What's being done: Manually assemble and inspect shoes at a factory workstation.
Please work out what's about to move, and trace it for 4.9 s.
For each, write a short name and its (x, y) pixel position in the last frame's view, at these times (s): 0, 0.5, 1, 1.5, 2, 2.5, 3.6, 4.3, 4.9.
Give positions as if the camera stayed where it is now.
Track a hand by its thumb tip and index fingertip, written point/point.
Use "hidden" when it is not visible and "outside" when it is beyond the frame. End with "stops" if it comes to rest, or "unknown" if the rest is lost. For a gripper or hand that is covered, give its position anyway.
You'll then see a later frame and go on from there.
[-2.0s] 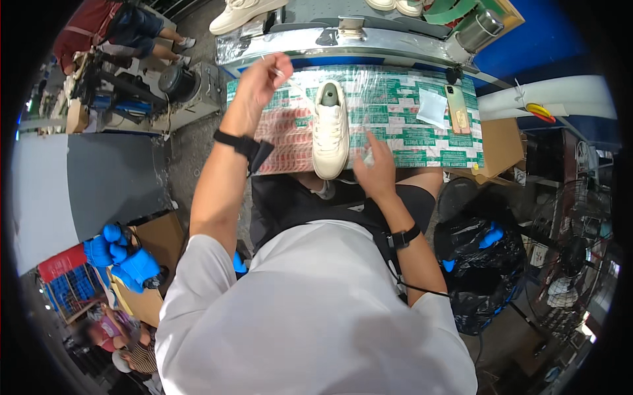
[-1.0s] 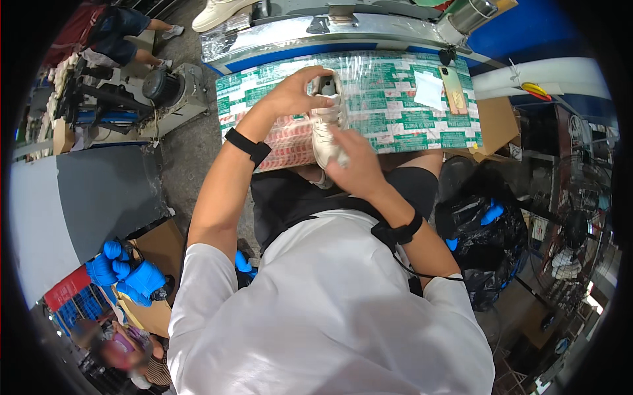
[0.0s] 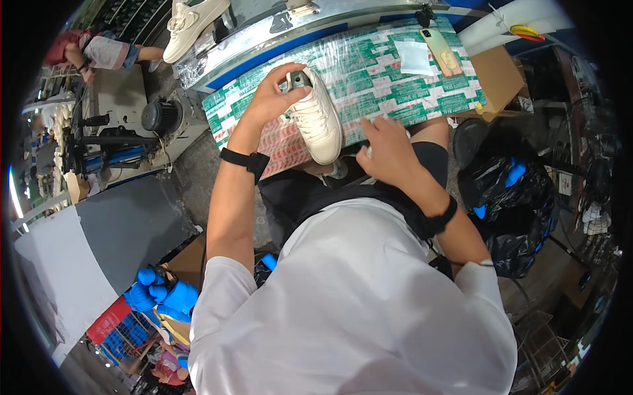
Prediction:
cream sneaker with green insole: (315, 117) (317, 116) (318, 115) (319, 115) (319, 116) (317, 115) (302, 114) (188, 21) (190, 18)
small white hand tool: (369, 151) (372, 147) (374, 143) (349, 147) (348, 144) (351, 154) (345, 153) (362, 119) (365, 124)
left hand: (307, 90)/(304, 69) (310, 88)/(306, 67) (309, 90)/(305, 68) (311, 90)/(307, 67) (312, 88)/(308, 66) (312, 87)/(307, 65) (285, 103)/(274, 79) (200, 31)/(188, 14) outside
right hand: (367, 150)/(362, 115) (347, 137)/(334, 109) (372, 141)/(369, 113) (343, 148)/(336, 115) (340, 143)/(334, 111) (351, 153)/(344, 121) (337, 157)/(329, 121) (364, 116)/(362, 86) (364, 120)/(361, 92)

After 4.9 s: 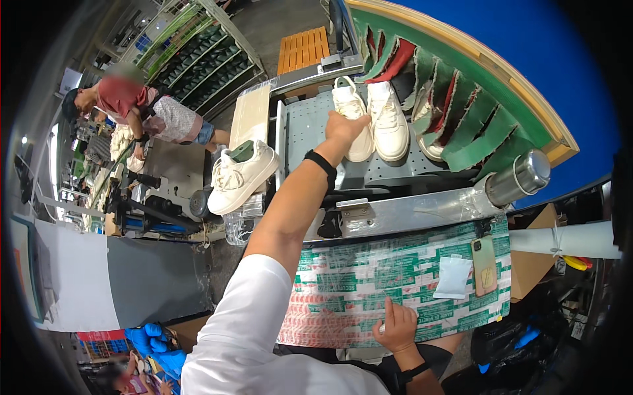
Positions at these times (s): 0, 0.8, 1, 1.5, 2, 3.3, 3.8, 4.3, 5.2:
cream sneaker with green insole: (352, 118) (330, 305) (343, 305) (339, 320) (340, 317) stops
small white hand tool: (382, 328) (384, 318) (386, 310) (387, 339) (368, 342) (339, 350) (336, 346) (329, 357) (376, 364)
left hand: (369, 120)/(336, 116) (342, 316)/(320, 291) (337, 311)/(317, 291) (335, 318)/(329, 316) (340, 320)/(339, 314) (343, 294)/(342, 258) (346, 297)/(347, 269) (342, 302)/(342, 269) (335, 297)/(333, 271)
right hand: (383, 320)/(389, 298) (382, 313)/(390, 291) (383, 305)/(394, 283) (377, 340)/(388, 319) (359, 343)/(370, 322) (337, 343)/(338, 324) (339, 340)/(335, 319) (319, 358)/(319, 334) (375, 361)/(382, 340)

